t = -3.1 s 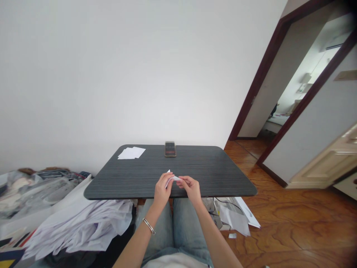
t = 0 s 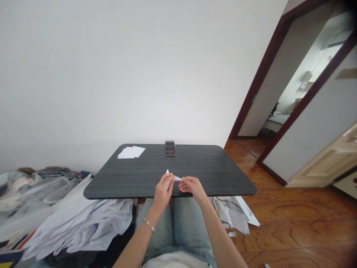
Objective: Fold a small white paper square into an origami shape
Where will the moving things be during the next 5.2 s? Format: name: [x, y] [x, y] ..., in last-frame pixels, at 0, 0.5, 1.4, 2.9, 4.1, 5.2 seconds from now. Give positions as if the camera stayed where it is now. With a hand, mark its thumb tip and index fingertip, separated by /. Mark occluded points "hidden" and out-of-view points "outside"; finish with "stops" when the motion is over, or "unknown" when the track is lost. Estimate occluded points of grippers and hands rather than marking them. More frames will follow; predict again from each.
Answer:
right hand: [182, 177]/[181, 183] [183, 178]/[182, 180] [187, 182]/[184, 182] [186, 189]/[187, 187] [188, 185]/[184, 186] [183, 182]/[181, 179]

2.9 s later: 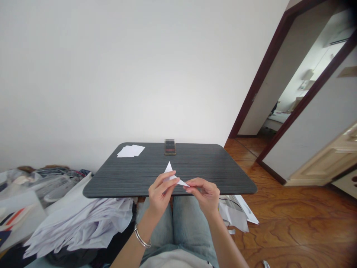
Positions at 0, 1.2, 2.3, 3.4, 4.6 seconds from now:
folded white origami paper: [174, 177] [174, 176] [179, 177] [180, 179] [183, 184]
right hand: [186, 188]/[187, 187] [189, 184]/[184, 186] [184, 181]/[182, 178] [185, 180]/[181, 178] [186, 184]/[185, 186]

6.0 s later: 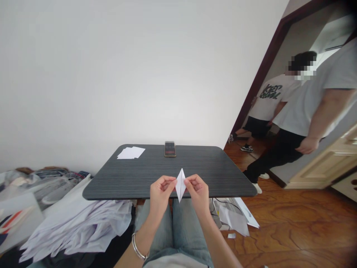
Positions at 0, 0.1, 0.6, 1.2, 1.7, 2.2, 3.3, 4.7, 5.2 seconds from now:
left hand: [178, 181]/[176, 181] [178, 181]/[175, 178] [181, 185]/[177, 178] [182, 187]/[180, 183] [179, 184]/[177, 189] [176, 183]/[178, 183] [179, 186]/[177, 184] [179, 187]/[178, 179] [177, 184]/[175, 177]
right hand: [185, 180]/[185, 184] [185, 180]/[186, 181] [184, 180]/[184, 185] [183, 178]/[183, 182] [184, 179]/[183, 178] [184, 181]/[185, 181] [183, 177]/[183, 177] [181, 177]/[181, 185] [180, 176]/[181, 184]

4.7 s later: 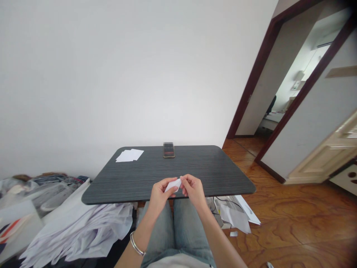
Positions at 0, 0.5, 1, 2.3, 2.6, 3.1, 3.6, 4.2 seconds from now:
folded white origami paper: [174, 185] [174, 184] [173, 187] [173, 185] [173, 185] [174, 176] stops
left hand: [179, 187]/[177, 179] [177, 184]/[175, 177] [174, 182]/[173, 184] [174, 180]/[171, 186] [173, 179]/[173, 182] [170, 175]/[172, 171] [173, 175]/[170, 171] [173, 176]/[170, 175]
right hand: [180, 177]/[181, 185] [180, 176]/[181, 184] [177, 180]/[178, 182] [177, 183]/[177, 188] [176, 182]/[178, 188] [177, 174]/[177, 179] stops

